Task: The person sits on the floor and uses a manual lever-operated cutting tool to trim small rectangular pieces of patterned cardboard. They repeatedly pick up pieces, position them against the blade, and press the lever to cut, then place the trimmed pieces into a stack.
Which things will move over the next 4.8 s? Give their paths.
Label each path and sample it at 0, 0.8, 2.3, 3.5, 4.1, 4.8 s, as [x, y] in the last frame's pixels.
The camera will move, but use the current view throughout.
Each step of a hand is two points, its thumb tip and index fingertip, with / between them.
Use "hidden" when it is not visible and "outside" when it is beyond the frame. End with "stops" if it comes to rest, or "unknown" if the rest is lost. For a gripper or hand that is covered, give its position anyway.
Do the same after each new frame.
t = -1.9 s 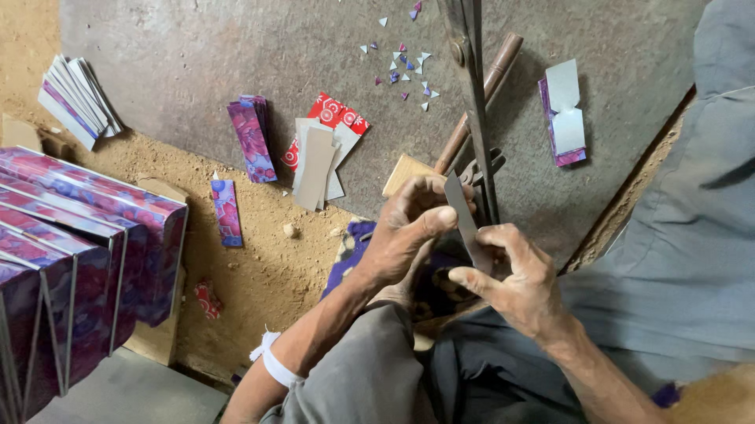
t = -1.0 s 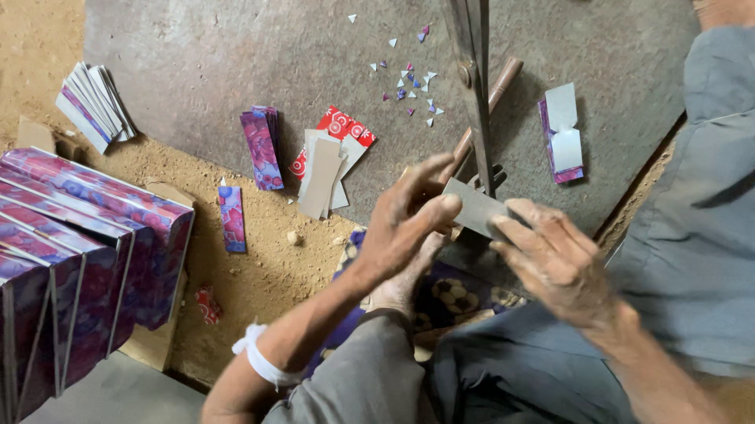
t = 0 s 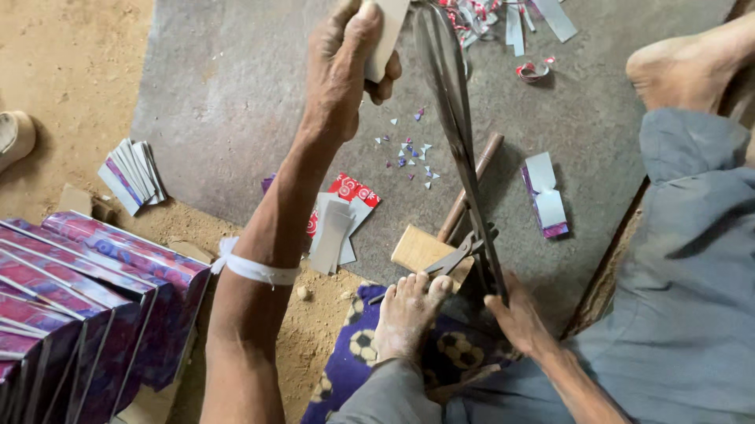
grey-backed cardboard strip bundle: [390, 21] [443, 93] [445, 85] stops
left hand: [368, 5]/[393, 9] [429, 89]/[438, 111] [425, 93]/[433, 110] [418, 68]/[426, 73] [421, 66]/[432, 66] [419, 67]/[431, 61]
right hand: [489, 295]/[483, 268] [500, 319]/[496, 276] [488, 294]/[485, 266] [498, 309]/[497, 265] [493, 303]/[484, 260] [487, 294]/[481, 261]

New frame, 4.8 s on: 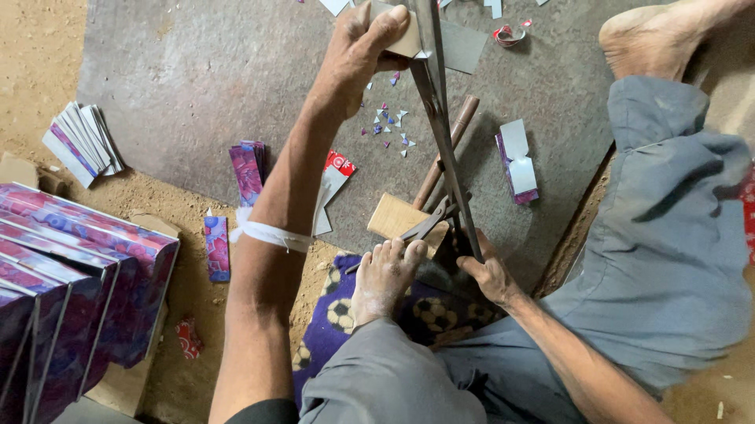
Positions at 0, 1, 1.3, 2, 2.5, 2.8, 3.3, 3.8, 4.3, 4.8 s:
grey-backed cardboard strip bundle: [422, 39] [355, 147] [341, 149] [409, 180] [430, 92] outside [417, 41] stops
left hand: [393, 21]/[405, 17] [348, 138]/[340, 149] [325, 143]/[319, 148] [393, 195]/[396, 162] [404, 95]/[417, 113] outside [397, 44]/[411, 59] stops
right hand: [461, 260]/[455, 229] [359, 161]/[372, 161] [356, 130]/[362, 152] [435, 212]/[426, 194] [481, 208]/[504, 167] [452, 244]/[454, 235] [470, 276]/[461, 244] [470, 273]/[468, 230] [465, 267]/[460, 225] [462, 260]/[458, 234]

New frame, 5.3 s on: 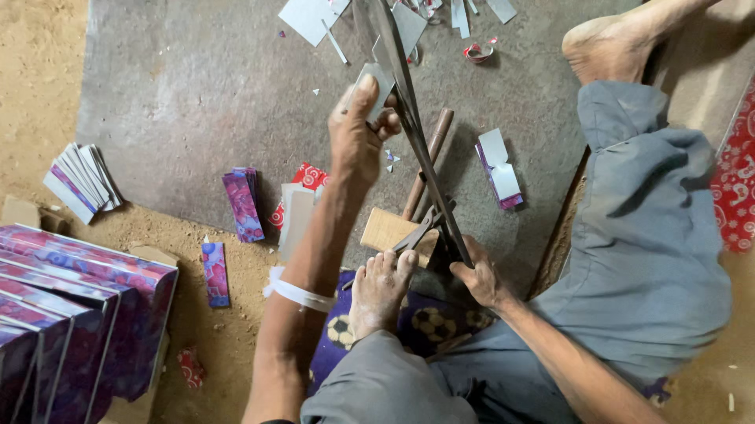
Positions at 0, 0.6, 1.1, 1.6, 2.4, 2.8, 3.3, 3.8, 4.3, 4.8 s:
grey-backed cardboard strip bundle: [386, 66] [388, 61] [394, 65] [399, 65] [377, 71] [292, 26] [449, 224] [497, 163] stops
grey cardboard strip: [297, 224] [297, 224] [297, 224] [297, 224] [297, 224] [297, 224] [297, 224] [301, 212] [296, 221] [339, 231]
left hand: [364, 80]/[379, 84] [361, 48]/[368, 53] [364, 51]/[366, 37] [369, 47]/[377, 36] [358, 72]/[370, 65] [261, 48]/[277, 42] [437, 205]/[438, 221] [312, 230]/[291, 219] [302, 241]/[279, 228] [334, 233]/[343, 226]
right hand: [451, 265]/[446, 237] [463, 276]/[458, 245] [465, 280]/[458, 247] [457, 276]/[451, 234] [454, 268]/[450, 233] [451, 265]/[470, 224] [466, 256]/[469, 232] [492, 195]/[503, 175] [501, 202]/[515, 186] [427, 251]/[427, 226]

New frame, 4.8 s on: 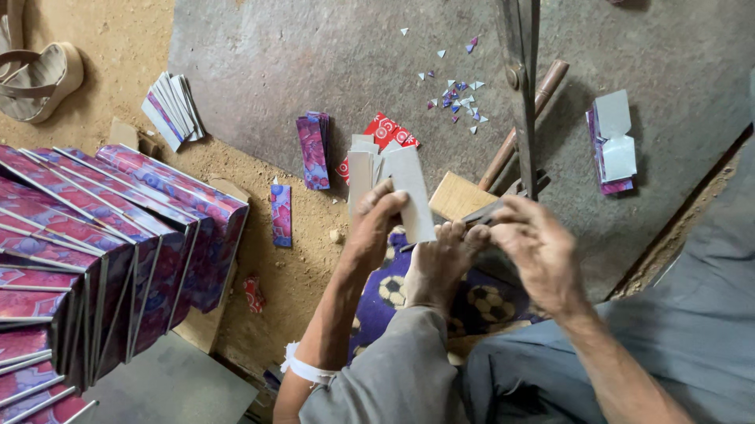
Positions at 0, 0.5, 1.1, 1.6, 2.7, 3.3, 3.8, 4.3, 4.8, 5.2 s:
grey cardboard strip: [409, 194] [473, 199] [469, 199] [471, 190] [494, 186] [485, 190] [448, 220] [449, 209] [456, 216] [506, 206]
purple patterned cardboard strips: hidden [312, 141] [321, 161] [438, 188] [467, 197] [459, 200] [444, 230] hidden hidden hidden
pink and blue patterned strip: hidden hidden hidden hidden [438, 195] [342, 173] [315, 159] stops
left hand: [402, 195]/[413, 188] [331, 154]/[296, 145] [331, 156]/[330, 153] [438, 180]/[450, 174] [434, 188]/[443, 183] [331, 166]/[343, 166] [418, 204]/[432, 196] [432, 186]/[440, 147] [446, 194]/[453, 152] [481, 195]/[487, 175]
right hand: [504, 232]/[508, 202] [481, 220]/[478, 203] [478, 224]/[479, 198] [478, 214]/[481, 186] [487, 210]/[485, 200] [486, 216]/[481, 201] [468, 231]/[448, 227] [469, 272]/[468, 233] [473, 289]/[474, 240] [541, 244]/[540, 209]

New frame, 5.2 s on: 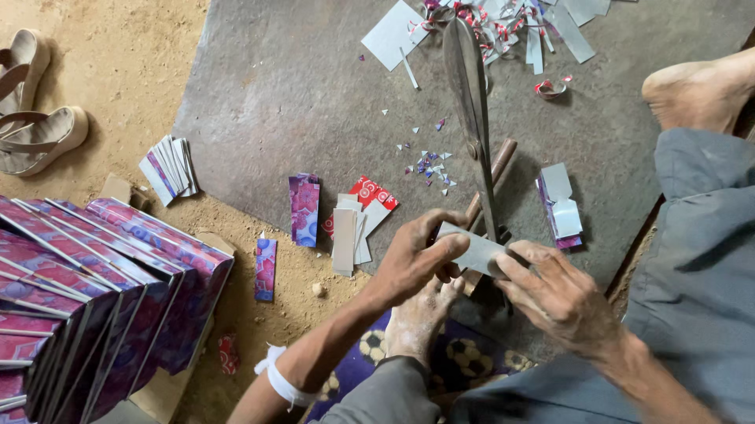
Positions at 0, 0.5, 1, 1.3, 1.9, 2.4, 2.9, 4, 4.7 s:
grey cardboard strip: [474, 251] [483, 210] [441, 39] [462, 93] [465, 92] stops
left hand: [454, 243]/[458, 227] [469, 213]/[469, 224] [426, 39]/[438, 57] [448, 94]/[457, 109] [450, 94]/[455, 116] [450, 93]/[458, 113] [448, 91]/[455, 111] [439, 80]/[443, 84] [443, 78]/[450, 83]
right hand: [508, 289]/[504, 256] [537, 284]/[567, 237] [505, 310]/[505, 277] [509, 320]/[498, 289] [508, 316]/[506, 273] [505, 308]/[501, 271] [502, 303]/[497, 273] [508, 315]/[506, 275] [503, 307]/[494, 266]

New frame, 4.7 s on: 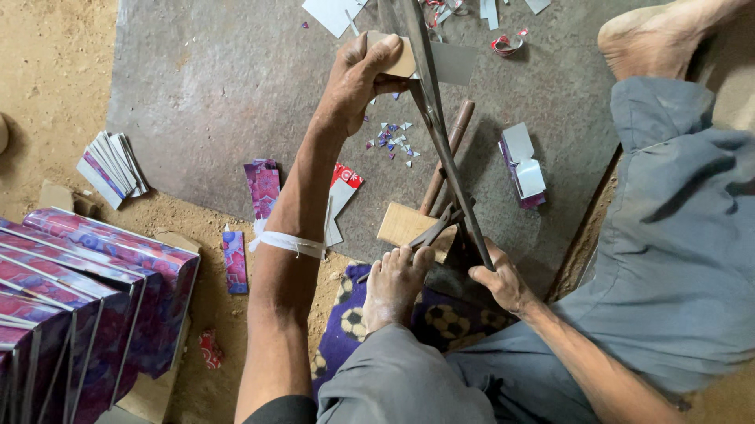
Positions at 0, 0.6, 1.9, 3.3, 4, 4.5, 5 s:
grey cardboard strip: [420, 59] [410, 58] [465, 259] [413, 62] [415, 60] [415, 59] [409, 61]
left hand: [389, 43]/[400, 47] [387, 72]/[399, 64] [469, 250]/[471, 253] [397, 66]/[410, 80] [397, 63]/[410, 80] [398, 62]/[411, 79] [391, 87]/[405, 90]
right hand: [474, 273]/[463, 234] [475, 270]/[472, 235] [493, 271]/[474, 252] [486, 290]/[479, 252] [479, 276]/[473, 233] [476, 271]/[468, 234] [473, 269]/[469, 233]

